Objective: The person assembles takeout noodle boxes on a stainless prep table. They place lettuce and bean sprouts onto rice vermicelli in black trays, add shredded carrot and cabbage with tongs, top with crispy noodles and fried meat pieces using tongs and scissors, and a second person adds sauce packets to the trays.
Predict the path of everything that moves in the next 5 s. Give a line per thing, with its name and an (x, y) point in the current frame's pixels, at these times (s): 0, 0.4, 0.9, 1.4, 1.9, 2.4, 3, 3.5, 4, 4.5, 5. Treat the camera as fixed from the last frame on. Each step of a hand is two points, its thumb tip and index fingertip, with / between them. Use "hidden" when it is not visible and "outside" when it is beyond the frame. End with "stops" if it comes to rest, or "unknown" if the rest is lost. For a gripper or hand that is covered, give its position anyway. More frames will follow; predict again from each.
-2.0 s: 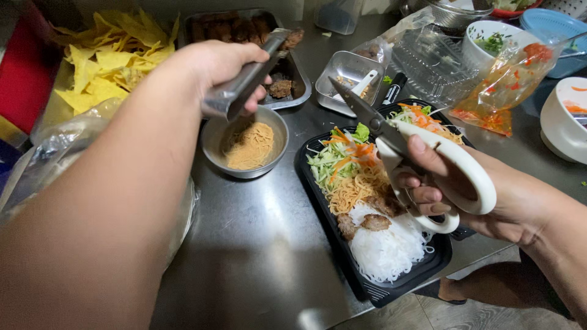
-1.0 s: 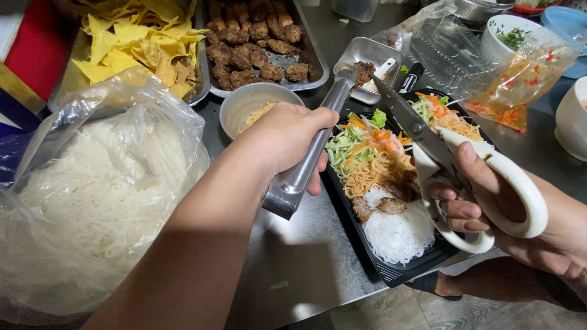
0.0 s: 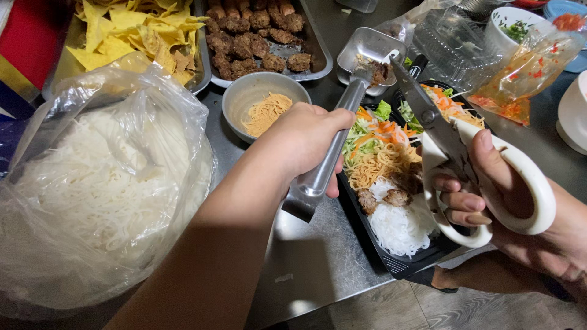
steel tongs: (334, 142) (342, 148) (352, 165) (357, 221) (363, 248) (357, 247) (353, 248) (330, 244) (313, 223) (303, 229) (298, 225)
white-handled kitchen scissors: (457, 158) (455, 160) (465, 172) (489, 213) (450, 223) (448, 229) (447, 221) (442, 218) (476, 214) (480, 201) (481, 200)
fried meat piece: (378, 72) (386, 77) (405, 95) (444, 163) (465, 215) (434, 204) (439, 204) (425, 206) (413, 212) stops
left hand: (349, 118)/(341, 142) (357, 123)/(348, 147) (369, 139)/(359, 163) (377, 190)/(370, 212) (383, 223)/(372, 244) (370, 222)/(369, 239) (365, 223)/(366, 235) (347, 220)/(347, 238) (332, 201)/(326, 219) (322, 207)/(311, 236) (322, 197)/(310, 221)
right hand: (479, 134)/(434, 152) (478, 132)/(430, 152) (490, 153)/(446, 169) (515, 193)/(462, 223) (456, 207)/(429, 224) (450, 208)/(428, 228) (469, 198)/(425, 221) (439, 196)/(425, 212) (470, 196)/(454, 213) (479, 186)/(470, 212) (467, 190)/(478, 221)

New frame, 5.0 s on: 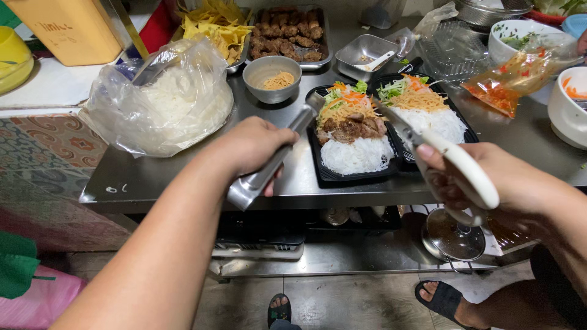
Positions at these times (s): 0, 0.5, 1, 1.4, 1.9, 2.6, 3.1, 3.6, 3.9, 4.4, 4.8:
steel tongs: (277, 154) (282, 93) (262, 38) (260, 43) (349, 100) (424, 162) (408, 172) (401, 174) (395, 155) (302, 54) (301, 57)
white-handled kitchen scissors: (433, 160) (404, 105) (378, 88) (357, 90) (455, 141) (491, 177) (491, 173) (489, 173) (538, 168) (430, 90) (409, 99)
fried meat piece: hidden hidden hidden hidden (386, 37) (460, 98) (450, 108) (440, 112) (444, 109) hidden hidden
left hand: (296, 135)/(288, 156) (295, 73)/(294, 99) (283, 24)/(275, 40) (278, 32)/(276, 41) (357, 74)/(360, 94) (435, 146)/(432, 162) (417, 158)/(415, 172) (416, 160)/(401, 167) (411, 154)/(381, 158) (314, 34)/(313, 52) (318, 39)/(314, 53)
right hand: (418, 149)/(433, 181) (404, 92)/(399, 107) (372, 75)/(378, 99) (353, 77)/(358, 104) (484, 119)/(432, 153) (504, 164)/(472, 185) (497, 153)/(471, 194) (478, 156)/(481, 183) (533, 150)/(522, 185) (424, 66)/(416, 110) (405, 84)/(400, 116)

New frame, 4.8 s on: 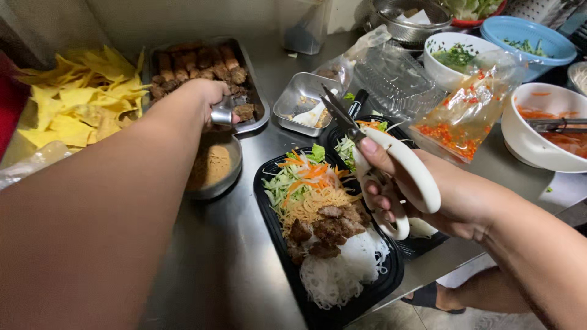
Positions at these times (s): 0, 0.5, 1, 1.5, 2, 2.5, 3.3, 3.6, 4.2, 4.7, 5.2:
steel tongs: (225, 107) (330, 192) (388, 247) (364, 239) (359, 244) (353, 238) (353, 210) (363, 204) (365, 198) (367, 201) (376, 214)
white-handled kitchen scissors: (378, 160) (429, 200) (459, 232) (457, 222) (463, 226) (458, 213) (515, 205) (459, 198) (465, 204) (491, 234) (538, 168)
fried meat piece: hidden (342, 117) (427, 190) (424, 189) (421, 191) (418, 192) (424, 200) stops
left hand: (241, 83)/(240, 98) (328, 155)/(332, 176) (396, 233)/(396, 249) (373, 222)/(373, 238) (368, 223)/(369, 239) (363, 224)/(364, 230) (363, 232)/(339, 227) (366, 231)/(342, 226) (355, 229)/(350, 225) (357, 230)/(357, 232) (381, 248)/(354, 236)
right hand: (370, 145)/(371, 179) (448, 184)/(401, 211) (461, 215)/(439, 235) (449, 204)/(432, 228) (450, 211)/(446, 227) (447, 190)/(443, 222) (496, 216)/(497, 235) (464, 210)/(463, 206) (476, 215)/(482, 213) (504, 247)/(485, 215) (475, 97)/(460, 88)

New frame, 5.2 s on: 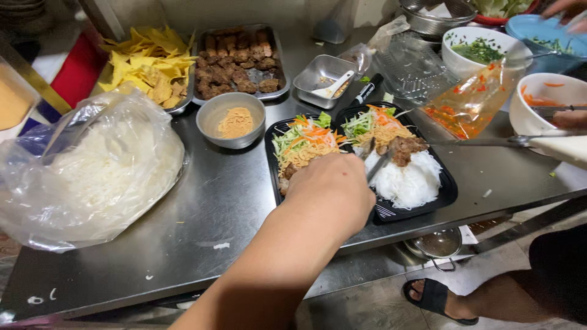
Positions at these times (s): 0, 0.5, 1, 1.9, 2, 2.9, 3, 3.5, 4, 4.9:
steel tongs: (369, 171) (255, 95) (246, 71) (322, 197) (317, 193) (323, 212) (322, 210) (339, 187) (354, 177) (243, 63)
white-handled kitchen scissors: (532, 144) (424, 113) (372, 120) (498, 232) (493, 220) (471, 198) (476, 201) (500, 183) (514, 166) (386, 129)
fried meat piece: hidden hidden hidden (417, 162) (414, 157) (392, 154) (390, 153) (389, 160) (394, 164) (394, 164)
left hand: (369, 199)/(349, 191) (272, 64)/(276, 89) (251, 45)/(253, 55) (330, 195)/(321, 208) (328, 190)/(316, 205) (335, 206)/(340, 214) (332, 205)/(337, 211) (341, 208)/(321, 193) (356, 201)/(338, 190) (264, 37)/(266, 55)
right hand: (473, 74)/(465, 69) (412, 100)/(399, 117) (367, 123)/(376, 144) (515, 225)/(473, 244) (498, 212)/(474, 231) (478, 188)/(459, 204) (472, 195)/(465, 211) (501, 195)/(493, 200) (522, 170)/(497, 161) (384, 108)/(370, 130)

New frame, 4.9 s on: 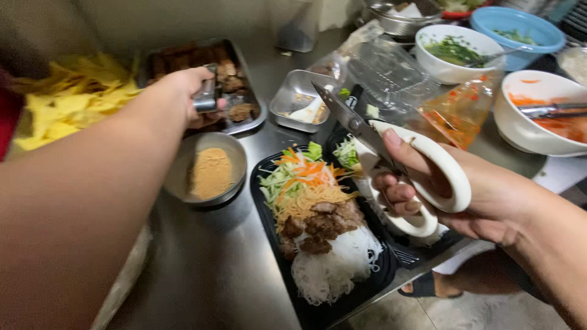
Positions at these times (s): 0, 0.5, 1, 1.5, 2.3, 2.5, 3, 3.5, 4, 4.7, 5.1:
steel tongs: (207, 89) (216, 102) (285, 143) (353, 220) (406, 266) (409, 261) (381, 255) (381, 258) (373, 252) (394, 241) (389, 192)
white-handled kitchen scissors: (394, 156) (415, 196) (496, 198) (508, 227) (462, 229) (463, 229) (466, 222) (486, 222) (472, 211) (501, 179) (468, 200)
fried meat piece: hidden hidden (334, 61) (437, 171) (400, 167) (397, 161) (386, 161) (386, 159) (381, 159) stops
left hand: (229, 56)/(233, 75) (249, 85)/(235, 101) (305, 132)/(299, 134) (372, 214)/(377, 228) (417, 241)/(414, 256) (419, 236)/(415, 253) (392, 232)/(394, 244) (393, 234)/(396, 244) (388, 233)/(385, 239) (419, 235)/(380, 237) (404, 214)/(375, 209)
right hand: (391, 135)/(373, 156) (410, 183)/(406, 203) (545, 183)/(470, 196) (547, 232)/(492, 241) (451, 213)/(444, 237) (452, 206)/(448, 237) (446, 204)/(448, 227) (468, 205)/(465, 234) (443, 206)/(463, 222) (490, 185)/(495, 193) (458, 216)/(457, 193)

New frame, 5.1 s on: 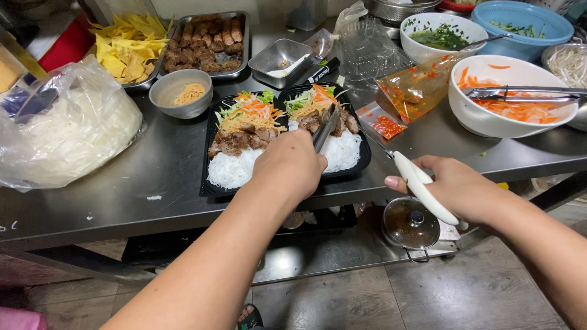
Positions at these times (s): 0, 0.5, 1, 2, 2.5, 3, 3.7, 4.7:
steel tongs: (318, 142) (287, 148) (186, 103) (218, 62) (248, 132) (288, 184) (273, 184) (253, 214)
white-handled kitchen scissors: (410, 176) (429, 164) (368, 100) (326, 108) (338, 162) (334, 164) (327, 174) (312, 183)
fried meat piece: hidden hidden hidden hidden (267, 54) (290, 104) (286, 119) (245, 132)
left hand: (324, 162)/(307, 157) (300, 130)/(289, 136) (197, 82)/(205, 104) (232, 39)/(237, 48) (254, 113)/(261, 127) (291, 165)/(298, 176) (277, 162)/(283, 175) (251, 195)/(258, 196)
right hand: (387, 183)/(409, 173) (419, 179)/(444, 158) (359, 103)/(365, 119) (318, 106)/(322, 132) (329, 145)/(313, 171) (330, 141)/(321, 166) (317, 151)/(318, 170) (304, 160)/(307, 205)

